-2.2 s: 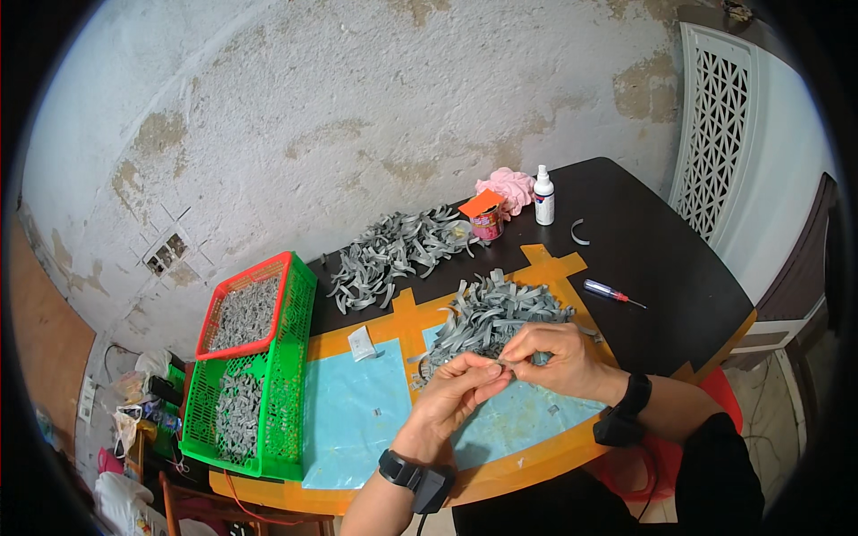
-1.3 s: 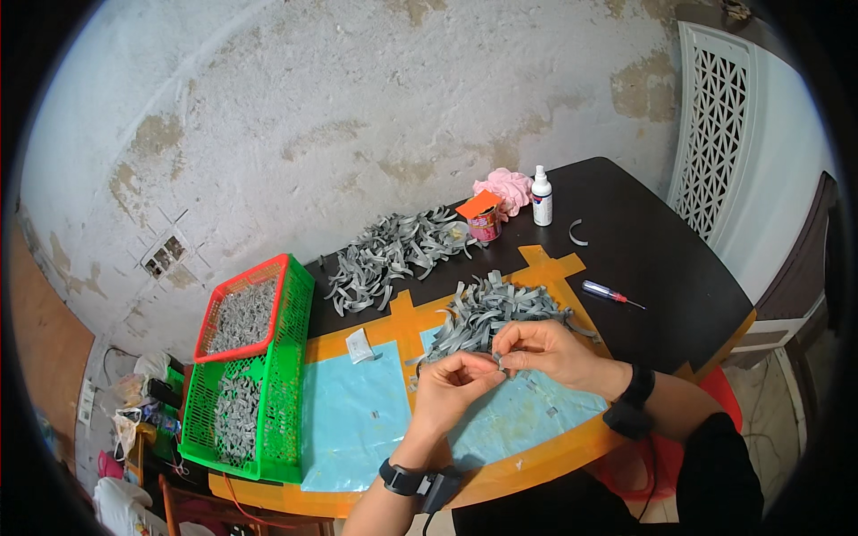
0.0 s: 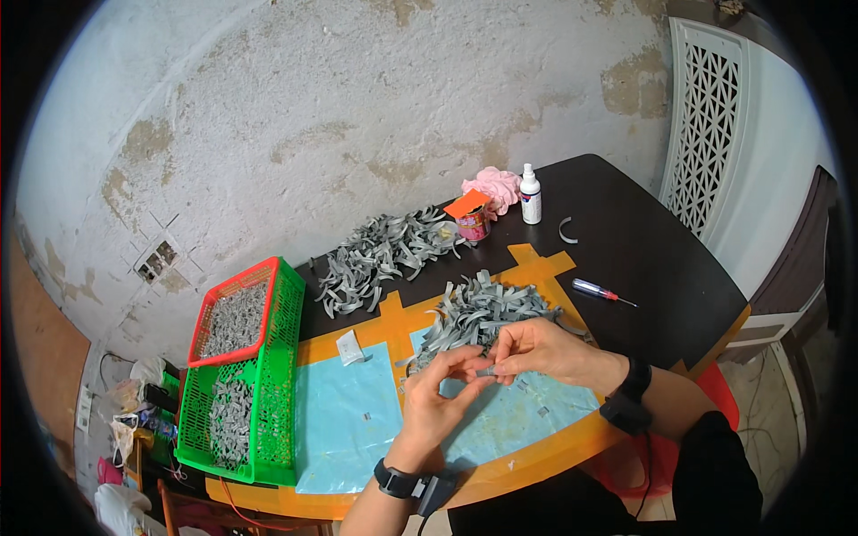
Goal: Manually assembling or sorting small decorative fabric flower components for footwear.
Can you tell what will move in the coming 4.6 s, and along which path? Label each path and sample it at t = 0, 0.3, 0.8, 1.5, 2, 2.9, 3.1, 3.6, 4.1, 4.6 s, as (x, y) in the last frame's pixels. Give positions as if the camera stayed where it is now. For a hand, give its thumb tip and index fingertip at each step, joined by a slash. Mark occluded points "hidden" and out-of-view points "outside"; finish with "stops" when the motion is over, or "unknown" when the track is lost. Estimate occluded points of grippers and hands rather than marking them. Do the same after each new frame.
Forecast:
small gray fabric strip with buckle: (487, 371) (486, 372) (490, 376) (489, 369) (492, 374) (492, 378) (486, 375) (481, 367) (479, 364) (473, 360)
left hand: (489, 378)/(478, 350) (489, 378)/(478, 349) (494, 380)/(485, 351) (483, 377)/(483, 362) (492, 382)/(488, 367) (493, 383)/(489, 369) (492, 381)/(488, 368) (486, 375)/(475, 360) (481, 369)/(472, 356) (460, 356)/(458, 352)
right hand: (502, 367)/(503, 365) (502, 367)/(502, 362) (501, 371)/(502, 357) (499, 366)/(501, 350) (499, 371)/(498, 355) (498, 375)/(509, 359) (495, 374)/(503, 361) (497, 366)/(497, 352) (491, 365)/(487, 357) (491, 359)/(490, 351)

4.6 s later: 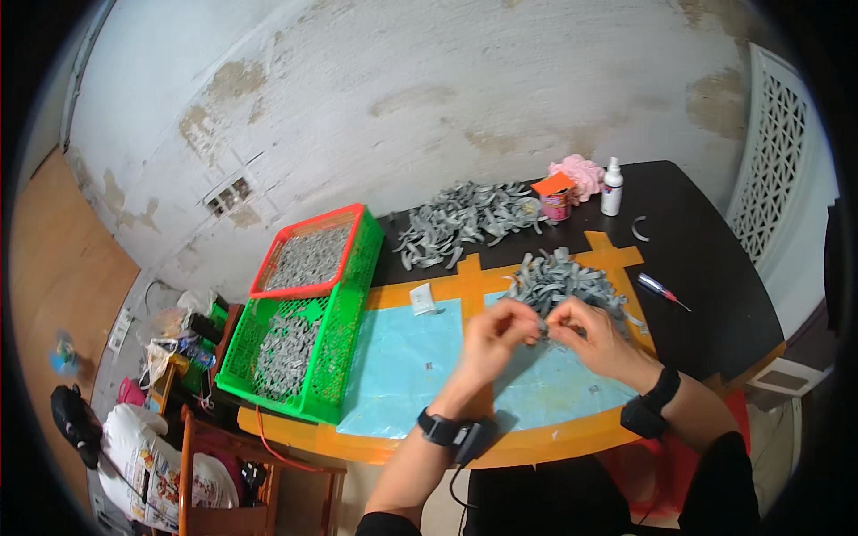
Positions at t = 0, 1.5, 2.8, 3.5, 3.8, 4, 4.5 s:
left hand: (531, 320)/(531, 317) (552, 328)/(549, 318) (534, 336)/(536, 328) (546, 321)/(553, 307) (546, 324)/(554, 310) (545, 324)/(553, 310) (551, 328)/(559, 312)

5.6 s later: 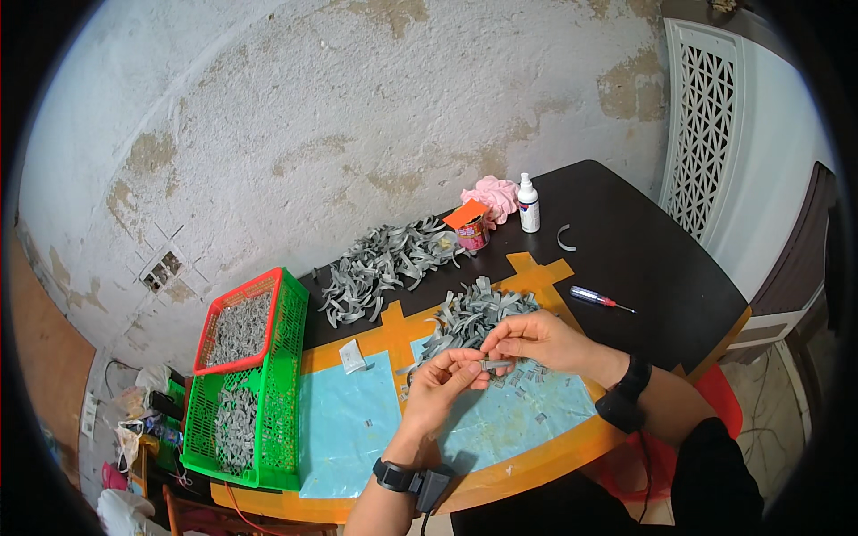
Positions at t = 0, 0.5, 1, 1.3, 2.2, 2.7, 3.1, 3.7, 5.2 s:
right hand: (501, 359)/(489, 352) (507, 374)/(500, 374) (505, 367)/(502, 367) (504, 369)/(502, 369) (503, 366)/(499, 368) (500, 368)/(497, 365) (501, 368)/(499, 365) (500, 361)/(498, 357) (496, 367)/(494, 354)

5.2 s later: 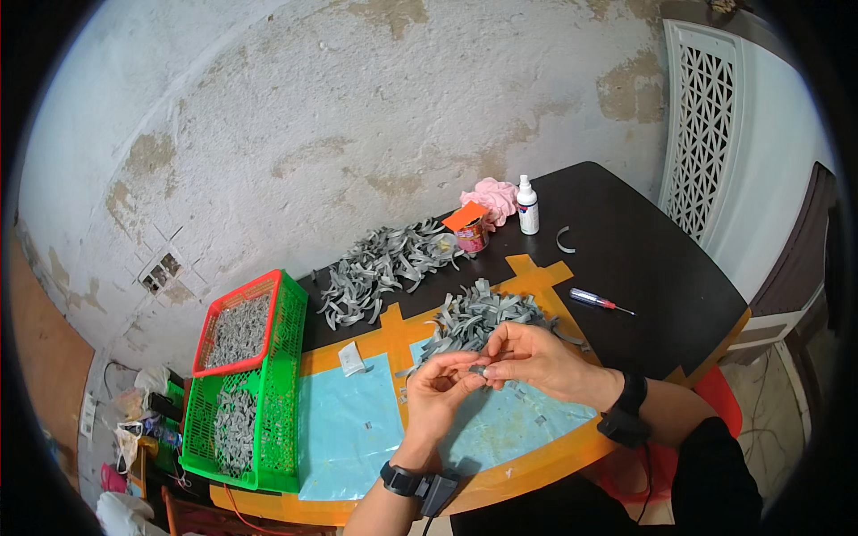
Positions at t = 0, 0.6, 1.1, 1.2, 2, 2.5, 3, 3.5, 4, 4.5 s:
left hand: (483, 378)/(473, 354) (486, 378)/(480, 354) (486, 378)/(484, 363) (487, 376)/(485, 362) (487, 375)/(488, 359) (489, 381)/(488, 369) (489, 378)/(486, 365) (494, 381)/(490, 368) (490, 382)/(483, 372) (488, 375)/(484, 373)

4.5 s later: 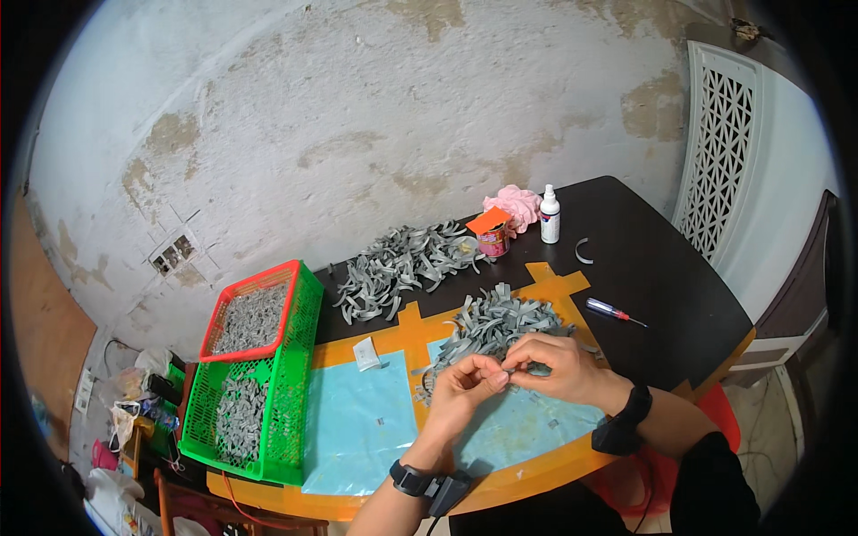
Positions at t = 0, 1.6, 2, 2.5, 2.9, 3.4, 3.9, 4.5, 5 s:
small gray fabric strip with buckle: (509, 374) (501, 368) (378, 345) hidden hidden hidden hidden hidden hidden
small gray fabric strip with buckle: hidden hidden hidden hidden (487, 357) (492, 361) (501, 361) (517, 355) (511, 360)
left hand: (506, 377)/(502, 375) (495, 362)/(491, 363) (368, 344)/(373, 337) (253, 398)/(239, 379) (490, 367)/(487, 349) (484, 362)/(485, 361) (490, 362)/(489, 360) (512, 381)/(512, 369) (511, 374)/(507, 366)
right hand: (515, 379)/(514, 367) (510, 374)/(513, 367) (541, 323)/(539, 317) (511, 353)/(512, 345) (514, 356)/(509, 349) (513, 363)/(507, 351) (515, 364)/(519, 357) (525, 352)/(520, 348) (524, 356)/(518, 353)

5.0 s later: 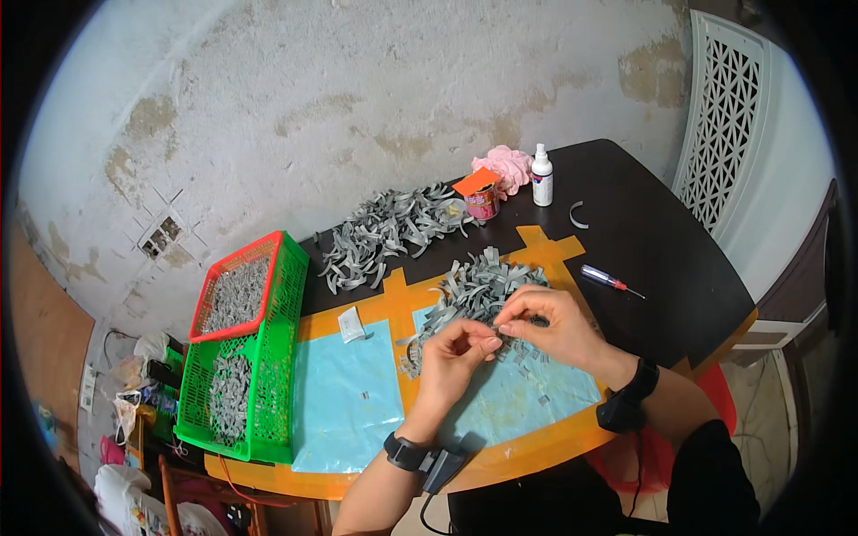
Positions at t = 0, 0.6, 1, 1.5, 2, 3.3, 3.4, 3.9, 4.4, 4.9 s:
small gray fabric strip with buckle: (497, 330) (494, 333) (497, 340) (496, 344) (500, 345) (496, 340) (496, 345) (501, 351) stops
left hand: (498, 344)/(495, 336) (495, 344)/(485, 332) (500, 350)/(490, 335) (497, 355)/(491, 333) (499, 355)/(495, 330) (482, 339)/(479, 329) (488, 342)/(485, 331) (493, 349)/(490, 339) (495, 353)/(484, 351) (496, 348)/(486, 350)
right hand: (511, 326)/(505, 323) (511, 332)/(502, 327) (514, 342)/(505, 341) (514, 344)/(505, 342) (513, 345)/(504, 329) (518, 341)/(500, 335) (518, 349)/(503, 348) (515, 347)/(511, 343) stops

